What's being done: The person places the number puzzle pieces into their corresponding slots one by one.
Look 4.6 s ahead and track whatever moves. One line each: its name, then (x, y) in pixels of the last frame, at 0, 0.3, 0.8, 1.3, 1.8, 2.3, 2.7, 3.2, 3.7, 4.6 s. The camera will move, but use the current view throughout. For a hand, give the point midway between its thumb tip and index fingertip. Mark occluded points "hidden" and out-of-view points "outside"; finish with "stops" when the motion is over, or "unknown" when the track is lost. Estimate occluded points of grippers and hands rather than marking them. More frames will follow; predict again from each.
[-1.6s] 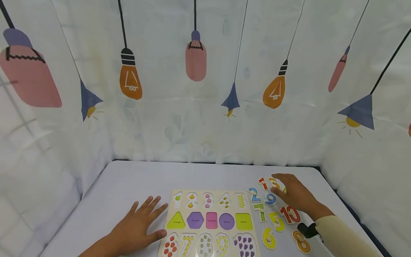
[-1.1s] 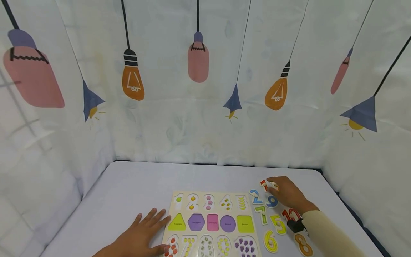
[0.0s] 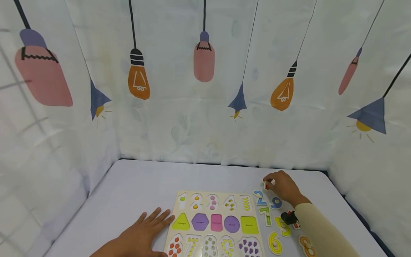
red number 1 puzzle piece: (266, 185) (253, 183) (222, 188) (200, 196) (184, 201) stops
right hand: (259, 185) (247, 184) (215, 189) (191, 196) (176, 201) (173, 203) (174, 202) (214, 185) (259, 182) (265, 193)

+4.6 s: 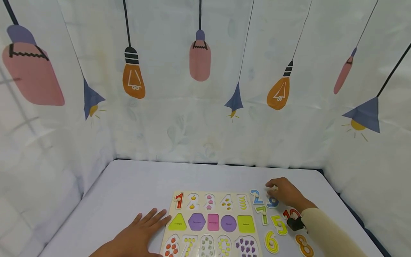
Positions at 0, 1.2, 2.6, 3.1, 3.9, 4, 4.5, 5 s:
blue number 2 puzzle piece: (256, 197) (228, 190) (192, 202) stops
right hand: (261, 192) (222, 193) (184, 205) (188, 200) (252, 180) (257, 182) (269, 187) (269, 187)

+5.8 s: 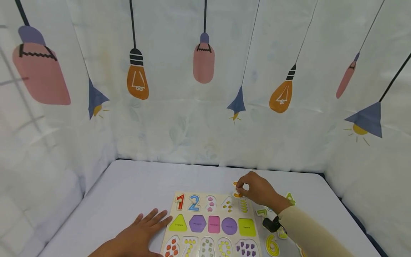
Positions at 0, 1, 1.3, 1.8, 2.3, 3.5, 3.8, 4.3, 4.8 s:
orange number 3 puzzle piece: (238, 190) (211, 204) stops
green number 4 puzzle piece: (290, 198) (290, 198) (290, 198) (290, 198) (290, 198) (289, 199) (287, 196) (254, 195) (233, 203)
right hand: (232, 194) (205, 208) (203, 208) (205, 205) (233, 196) (283, 202) (280, 200) (249, 198) (227, 206)

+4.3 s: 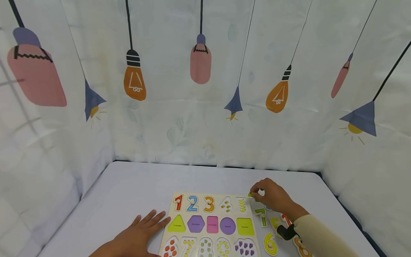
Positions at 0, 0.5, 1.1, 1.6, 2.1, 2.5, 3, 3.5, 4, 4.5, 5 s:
green number 4 puzzle piece: (252, 194) (231, 203) (224, 204) stops
yellow number 5 puzzle piece: (275, 224) (275, 224) (275, 224) (275, 224) (275, 224) (275, 224) (278, 226) (271, 212) (249, 203) (242, 205) (242, 204)
right hand: (246, 198) (225, 206) (216, 209) (218, 209) (244, 211) (264, 223) (272, 232) (264, 218) (243, 207) (234, 208) (240, 210)

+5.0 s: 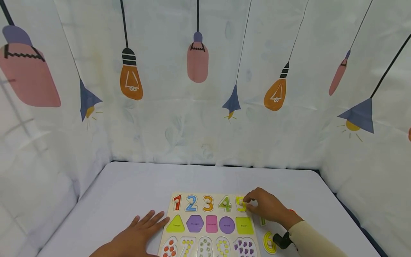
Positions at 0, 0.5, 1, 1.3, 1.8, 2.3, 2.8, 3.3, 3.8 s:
yellow number 6 puzzle piece: (269, 243) (269, 243) (268, 245) (268, 242) (254, 228) (223, 224) (198, 233) (175, 245) (167, 251)
right hand: (239, 209) (258, 233) (262, 252) (263, 249) (250, 233) (218, 231) (192, 240) (169, 249) (159, 256)

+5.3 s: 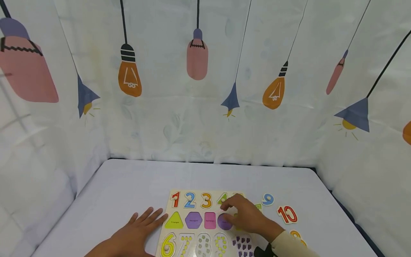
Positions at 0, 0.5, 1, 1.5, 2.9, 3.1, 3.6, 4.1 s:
green number 7 puzzle piece: (258, 207) (258, 207) (258, 212) (252, 209) (190, 240) (186, 243) stops
right hand: (216, 217) (248, 213) (253, 215) (248, 215) (184, 244) (180, 248) (175, 251) (183, 246)

